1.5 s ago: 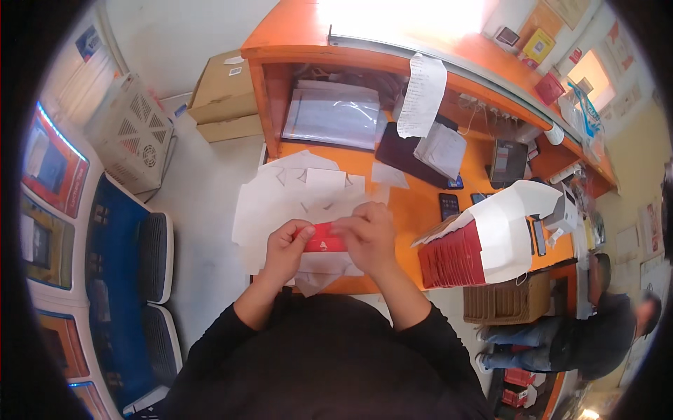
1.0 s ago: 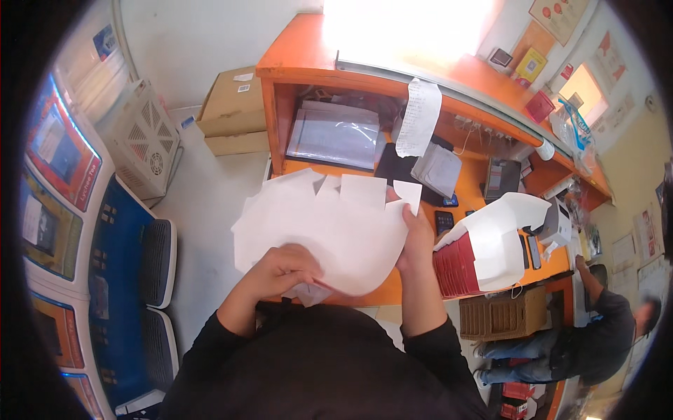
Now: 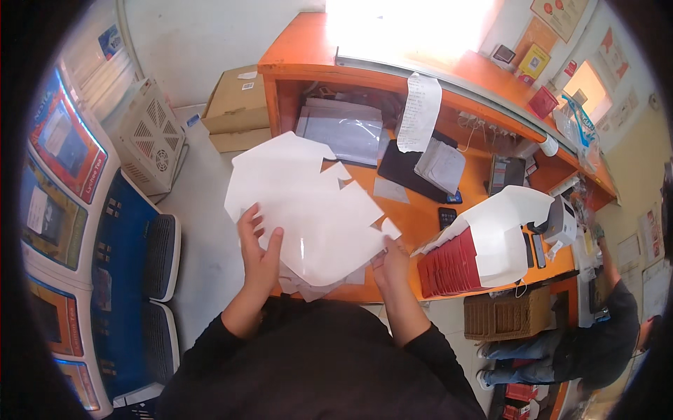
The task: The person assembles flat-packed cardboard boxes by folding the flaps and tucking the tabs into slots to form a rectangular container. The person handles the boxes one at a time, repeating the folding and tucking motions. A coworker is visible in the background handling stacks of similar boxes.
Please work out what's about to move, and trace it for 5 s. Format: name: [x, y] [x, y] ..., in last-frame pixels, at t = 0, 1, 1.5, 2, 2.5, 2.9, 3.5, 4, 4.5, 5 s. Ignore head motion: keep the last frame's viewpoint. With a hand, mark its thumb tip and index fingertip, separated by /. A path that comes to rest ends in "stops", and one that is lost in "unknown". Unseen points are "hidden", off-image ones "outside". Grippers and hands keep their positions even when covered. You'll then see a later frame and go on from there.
red and white cardboard box blank: [310, 210] [311, 221] [318, 231] [315, 227] [314, 224] [308, 234] [318, 176] [322, 208] [320, 221] [342, 185]
stack of flat box blanks: [298, 225] [298, 225] [298, 225] [298, 225] [298, 225] [298, 225] [324, 180] [323, 208] [321, 221] [343, 185]
left hand: [279, 232]/[264, 207] [296, 254]/[297, 247] [313, 285]/[318, 268] [313, 280]/[317, 265] [300, 270]/[298, 278] [292, 254]/[293, 233] [282, 234]/[278, 234] [231, 231]/[270, 222] [233, 231]/[280, 221] [317, 266]/[290, 221]
right hand: [388, 235]/[384, 227] [355, 256]/[352, 251] [365, 273]/[358, 266] [331, 282]/[331, 271] [336, 261]/[333, 258] [331, 249]/[326, 244] [334, 277]/[339, 250] [405, 244]/[404, 225] [395, 256]/[414, 225] [376, 267]/[388, 238]

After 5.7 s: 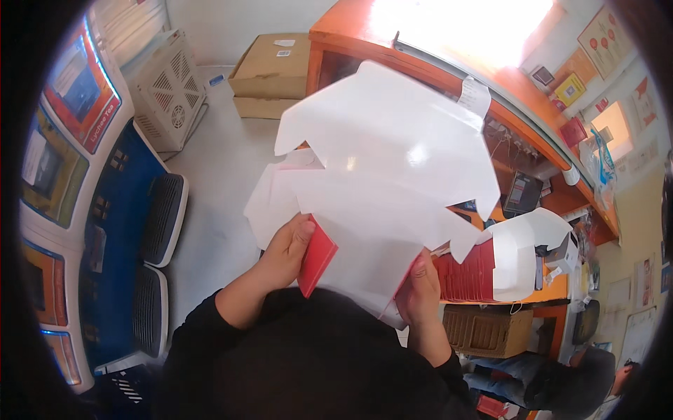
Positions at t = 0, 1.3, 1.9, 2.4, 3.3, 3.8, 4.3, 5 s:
red and white cardboard box blank: [381, 189] [357, 191] [375, 201] [381, 201] [409, 194] [394, 215] [360, 166] [369, 155]
stack of flat box blanks: [381, 189] [357, 191] [375, 201] [382, 201] [405, 193] [390, 215] [360, 171] [369, 160]
left hand: [313, 222]/[324, 223] [265, 199]/[300, 204] [304, 198]/[315, 201] [316, 201]/[323, 206] [270, 237]/[326, 249] [305, 299]/[319, 292] [294, 248]/[305, 238] [313, 254]/[318, 244]
right hand: [424, 257]/[401, 242] [388, 267]/[385, 247] [431, 252]/[423, 238] [432, 282]/[410, 257] [459, 204]/[449, 201] [434, 223]/[427, 220] [396, 291]/[377, 275] [382, 266]/[380, 266]

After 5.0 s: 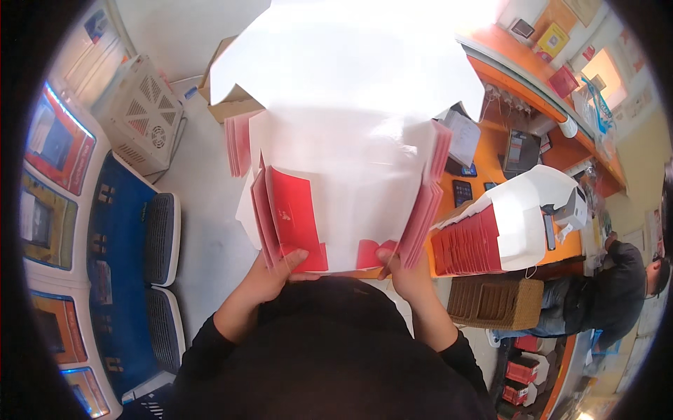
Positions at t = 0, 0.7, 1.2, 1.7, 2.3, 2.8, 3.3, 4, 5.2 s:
red and white cardboard box blank: [345, 136] [322, 209] [332, 210] [334, 227] [336, 233] [345, 240] [322, 196] [316, 164] [328, 240]
stack of flat box blanks: [342, 142] [315, 204] [297, 180] stops
left hand: [303, 249]/[309, 237] [307, 264]/[306, 256] [312, 233]/[311, 235] [329, 242]/[332, 255] [332, 253]/[340, 260] [337, 301]/[359, 299] [326, 210]/[345, 208] [353, 241]/[366, 237] [345, 283]/[362, 274]
right hand: [379, 249]/[377, 250] [336, 248]/[338, 244] [382, 213]/[392, 195] [372, 226]/[376, 224] [372, 251]/[372, 243] [418, 185]/[410, 166] [378, 274]/[379, 236] [360, 261]/[366, 224] [369, 271]/[359, 267]

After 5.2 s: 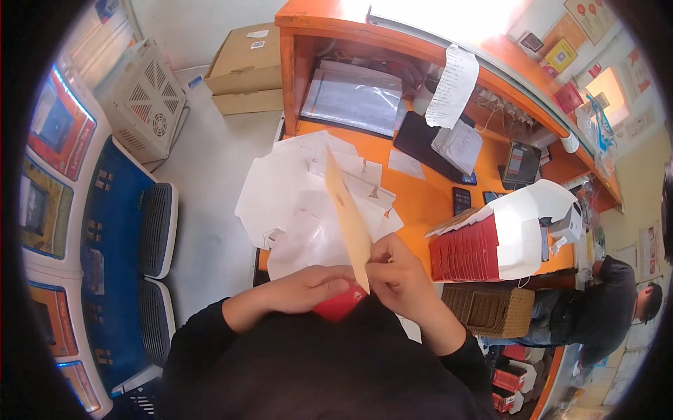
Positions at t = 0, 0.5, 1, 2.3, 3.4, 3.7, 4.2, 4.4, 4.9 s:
red and white cardboard box blank: [331, 241] [341, 221] [351, 248] [357, 290] [417, 274] [417, 292] [416, 312] [406, 304] [374, 286]
left hand: [347, 286]/[363, 277] [313, 218]/[308, 190] [303, 225]/[299, 220] [306, 269]/[327, 246] [364, 317]/[360, 244] [380, 305]/[397, 254] [375, 312]/[378, 280] [360, 299]/[367, 277] [318, 289]/[335, 256]
right hand: [371, 274]/[362, 270] [379, 258]/[393, 229] [386, 273]/[401, 227] [420, 282]/[396, 260] [467, 305]/[458, 268] [471, 292]/[463, 280] [457, 309]/[454, 303] [442, 309]/[445, 300] [426, 284]/[418, 272]

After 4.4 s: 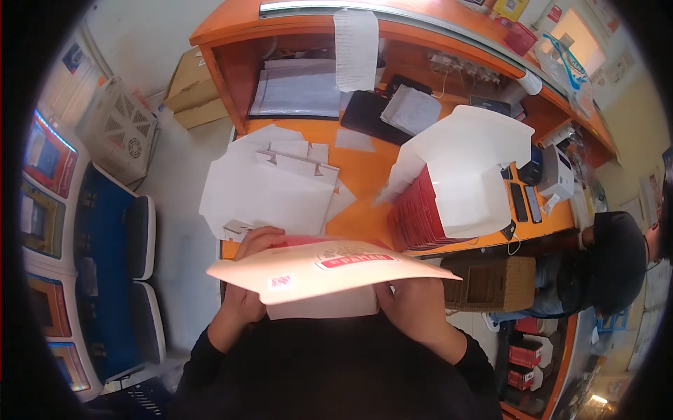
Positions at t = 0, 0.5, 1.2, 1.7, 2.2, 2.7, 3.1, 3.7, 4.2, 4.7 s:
red and white cardboard box blank: [331, 273] [307, 259] [294, 216] [313, 226] [313, 248] [312, 242] [307, 242] [310, 235] [327, 213] [388, 235]
left hand: [274, 266]/[281, 245] [244, 261]/[259, 230] [308, 269]/[301, 234] [302, 263]/[311, 254] [300, 259]/[315, 257] [311, 257]/[320, 263] [314, 263]/[334, 253] [316, 242]/[327, 229] [309, 274]/[311, 191] [334, 272]/[337, 182]
right hand: [383, 279]/[386, 269] [367, 254]/[362, 243] [339, 232]/[338, 207] [332, 239]/[329, 229] [332, 247]/[324, 243] [321, 263]/[318, 252] [329, 253]/[316, 226] [339, 238]/[340, 212] [368, 231]/[384, 192] [496, 223]/[456, 193]

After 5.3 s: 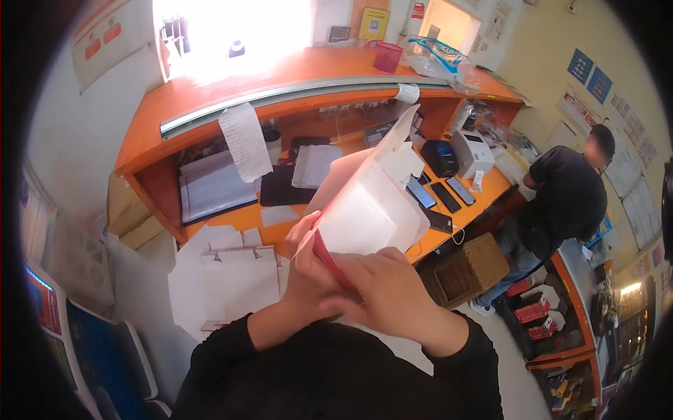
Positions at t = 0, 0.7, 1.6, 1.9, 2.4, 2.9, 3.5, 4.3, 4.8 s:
red and white cardboard box blank: [363, 215] [408, 182] [381, 205] [367, 204] [373, 206] stops
red and white cardboard box blank: hidden hidden hidden hidden [228, 282] [236, 287] [222, 267] [218, 297] [163, 257]
left hand: [361, 272]/[317, 225] [361, 266]/[366, 260] [359, 267]/[362, 262] [360, 272]/[365, 266] [296, 309]/[294, 294] [248, 331]/[248, 323] [219, 291]/[225, 295] [214, 325]/[224, 320] [198, 279]/[211, 268]
right hand: [331, 304]/[337, 263] [416, 193]/[410, 191] [360, 249]/[368, 253] [386, 216]/[392, 203] [419, 214]/[426, 198] [283, 292]/[272, 281] [258, 292]/[254, 282] [242, 244]/[237, 235] [235, 310]/[213, 291]

